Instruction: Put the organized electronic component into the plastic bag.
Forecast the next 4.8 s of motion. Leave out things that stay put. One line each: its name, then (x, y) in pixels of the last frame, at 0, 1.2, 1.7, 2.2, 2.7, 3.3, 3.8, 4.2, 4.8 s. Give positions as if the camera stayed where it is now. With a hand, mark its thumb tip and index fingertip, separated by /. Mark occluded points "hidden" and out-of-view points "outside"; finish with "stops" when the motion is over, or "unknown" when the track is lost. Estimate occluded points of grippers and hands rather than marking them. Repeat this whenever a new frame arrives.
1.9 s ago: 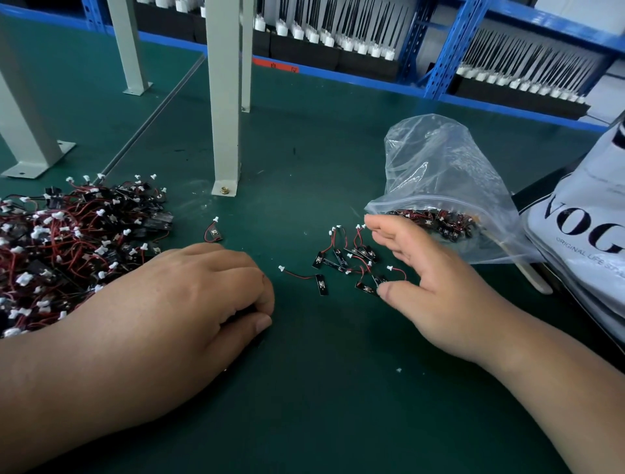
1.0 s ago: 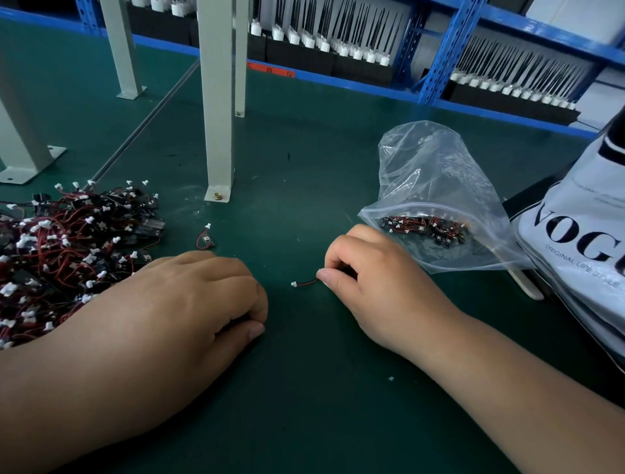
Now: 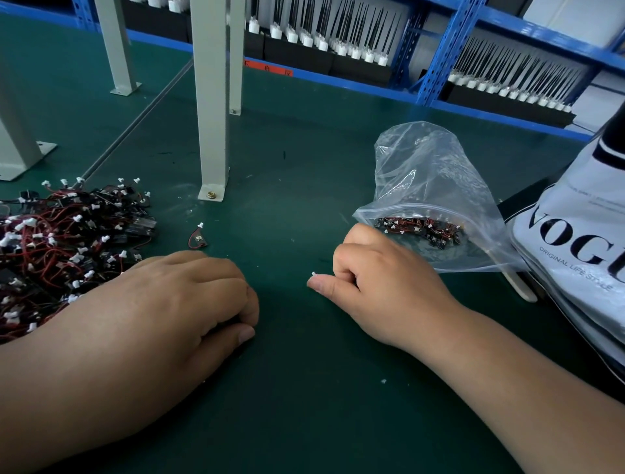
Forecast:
clear plastic zip bag: (435, 198) (435, 198) (428, 179) (430, 184) (428, 189) stops
small bunch of wired components: hidden hidden hidden (417, 268) (427, 284) (423, 290) (430, 259) stops
black circuit board with red wire: (315, 276) hidden (368, 288) stops
left hand: (253, 330)/(247, 331) (239, 290)/(239, 261) (240, 286)/(239, 263) (240, 287)/(240, 265) (240, 289)/(240, 266) (238, 290)/(238, 265) stops
right hand: (310, 279)/(358, 287) (366, 267)/(351, 251) (438, 213)/(430, 214) (407, 211)/(417, 240) (459, 242)/(425, 234) (402, 300)/(416, 296) (440, 245)/(433, 232) (445, 267)/(439, 272) (430, 242)/(439, 257)

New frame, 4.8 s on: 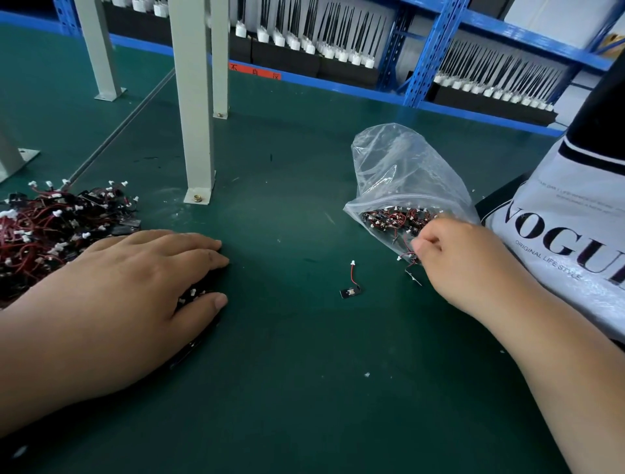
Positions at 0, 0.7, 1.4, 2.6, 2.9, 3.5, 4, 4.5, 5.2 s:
clear plastic zip bag: (408, 188) (407, 186) (408, 186) (409, 187) (409, 187) (408, 185) (411, 189) (413, 194) (420, 198)
small bunch of wired components: (412, 258) (411, 242) hidden hidden hidden hidden hidden hidden hidden
black circuit board with red wire: (352, 286) (352, 286) (352, 286) (373, 273) (386, 254) hidden hidden hidden hidden
left hand: (221, 290)/(224, 263) (222, 293)/(225, 264) (221, 292)/(225, 264) (221, 290)/(225, 264) (223, 292)/(225, 266) (224, 289)/(224, 267) (225, 288)/(224, 269) (223, 289)/(223, 267) (222, 296)/(208, 269)
right hand: (414, 239)/(422, 253) (423, 241)/(403, 212) (419, 271)/(399, 266) (385, 281)/(386, 293) (386, 270)/(396, 275) (416, 267)/(413, 246) (426, 261)/(426, 271) (378, 255)/(395, 264) (366, 253)/(370, 230)

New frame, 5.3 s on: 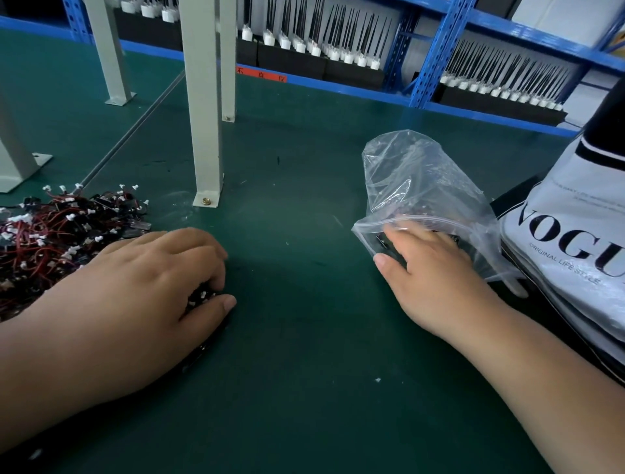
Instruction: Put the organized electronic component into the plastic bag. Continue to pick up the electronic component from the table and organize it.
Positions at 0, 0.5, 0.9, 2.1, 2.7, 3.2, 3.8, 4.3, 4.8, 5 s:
handful of wired components: (200, 296) (208, 306) (214, 315) hidden (239, 300) (242, 305) (245, 314) (249, 310) (248, 313) (247, 317)
black circuit board with looped red wire: hidden hidden hidden hidden hidden hidden (271, 280) (298, 269) (290, 247) (282, 249)
left hand: (235, 299)/(213, 289) (237, 319)/(243, 320) (234, 320)/(251, 275) (238, 313)/(238, 313) (242, 320)/(243, 293) (232, 334)/(243, 292) (242, 327)/(265, 300) (243, 328)/(270, 295) (238, 336)/(255, 308) (232, 345)/(250, 317)
right hand: (377, 255)/(382, 240) (282, 324)/(293, 309) (271, 326)/(267, 298) (258, 348)/(244, 315) (275, 323)/(255, 304) (283, 318)/(266, 295) (288, 308)/(269, 284) (317, 286)/(288, 266) (317, 278)/(290, 233) (324, 264)/(308, 215)

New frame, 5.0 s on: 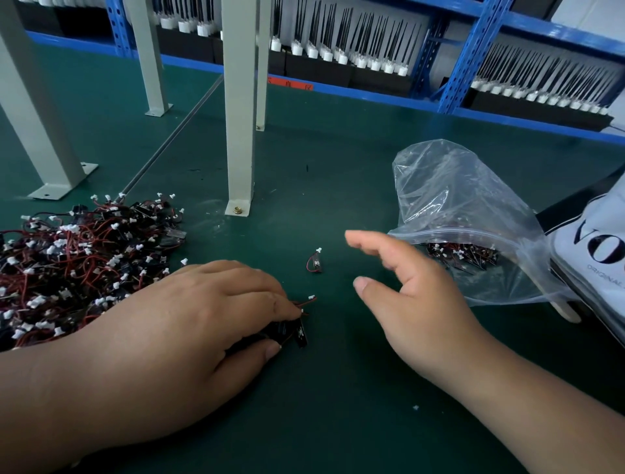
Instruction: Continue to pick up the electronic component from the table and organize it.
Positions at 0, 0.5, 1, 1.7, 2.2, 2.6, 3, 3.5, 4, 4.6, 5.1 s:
handful of wired components: (278, 331) (281, 329) (274, 338) (268, 337) (265, 338) (268, 338) (267, 349) (260, 345) (261, 342) (262, 341) (263, 331)
black circuit board with red wire: hidden (310, 297) (308, 281) (332, 263) (338, 265) stops
black circuit board with red wire: hidden hidden (310, 337) (309, 321) (312, 294) (334, 256) (355, 247) (349, 258) stops
black circuit board with red wire: hidden hidden hidden hidden hidden hidden hidden (311, 293) (315, 283) (329, 260) (382, 233)
left hand: (263, 360)/(281, 332) (272, 358)/(294, 314) (265, 370)/(290, 343) (264, 376)/(291, 319) (282, 359)/(312, 292) (286, 364)/(315, 302) (290, 372)/(307, 330) (274, 378)/(304, 304) (285, 366)/(313, 287) (281, 363)/(317, 265) (276, 356)/(278, 332)
right hand: (356, 279)/(342, 228) (329, 325)/(320, 316) (336, 300)/(319, 274) (339, 288)/(335, 238) (322, 319)/(327, 321) (341, 292)/(327, 275) (348, 282)/(346, 252) (349, 283)/(344, 250) (345, 284)/(340, 260) (330, 317)/(306, 290) (366, 260)/(358, 254)

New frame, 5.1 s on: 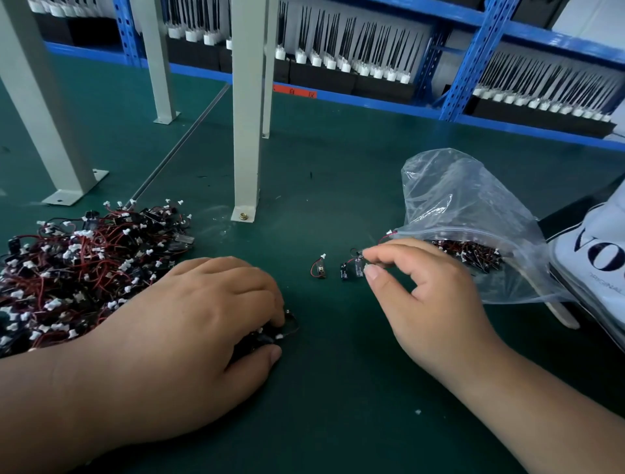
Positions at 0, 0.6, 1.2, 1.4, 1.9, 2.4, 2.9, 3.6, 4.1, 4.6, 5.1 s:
handful of wired components: (269, 334) (260, 343) (261, 344) (261, 344) (260, 344) (262, 344) (253, 333) (250, 338) hidden hidden hidden
black circuit board with red wire: (385, 239) (375, 250) (367, 260) (364, 263) stops
black circuit board with red wire: hidden (306, 303) (311, 301) (311, 302) (312, 303) (316, 292) (389, 275) (377, 274) (381, 276) stops
left hand: (281, 359)/(283, 335) (281, 355)/(298, 321) (282, 356)/(303, 314) (280, 357)/(302, 315) (282, 356)/(303, 316) (281, 360)/(311, 311) (268, 348)/(267, 330) (259, 350)/(257, 348) (285, 341)/(282, 345) (291, 351)/(264, 339) (272, 333)/(275, 344)
right hand: (370, 265)/(361, 259) (369, 281)/(365, 288) (382, 295)/(363, 275) (384, 289)/(370, 270) (374, 287)/(363, 257) (335, 333)/(314, 302) (404, 282)/(382, 267) (390, 284)/(374, 272) (381, 285)/(375, 287) (314, 379)/(319, 368) (312, 379)/(293, 350)

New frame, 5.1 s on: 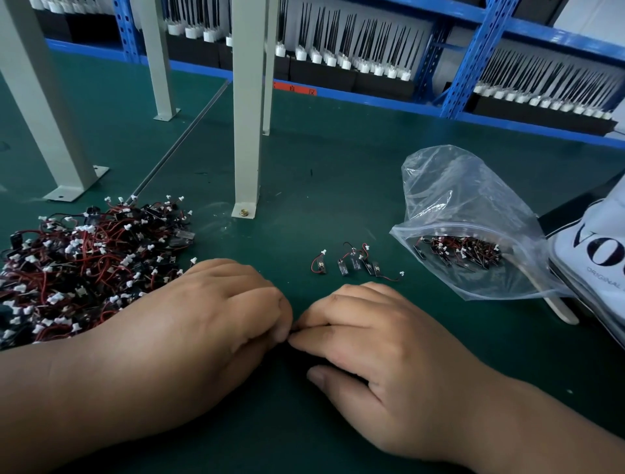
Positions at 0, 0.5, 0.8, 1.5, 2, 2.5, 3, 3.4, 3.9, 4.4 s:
black circuit board with red wire: (291, 332) (296, 320) (339, 272) (324, 282) stops
black circuit board with red wire: hidden hidden hidden (280, 321) (291, 320) (319, 291) (366, 254) (369, 267) (356, 281) (340, 288)
black circuit board with red wire: hidden hidden hidden hidden hidden hidden hidden hidden (286, 345) (291, 356)
left hand: (272, 327)/(276, 338) (283, 344)/(290, 306) (286, 339)/(272, 315) (289, 346)/(285, 324) (283, 337)/(281, 325) (284, 348)/(304, 303) (268, 346)/(275, 335) (294, 338)/(266, 329) (274, 341)/(259, 337) (289, 340)/(272, 343)
right hand: (312, 373)/(293, 344) (315, 351)/(303, 335) (345, 306)/(351, 301) (329, 323)/(330, 308) (330, 320)/(328, 308) (335, 321)/(335, 320) (375, 280)/(357, 262) (365, 283)/(354, 253) (361, 287)/(350, 274) (348, 299)/(343, 268)

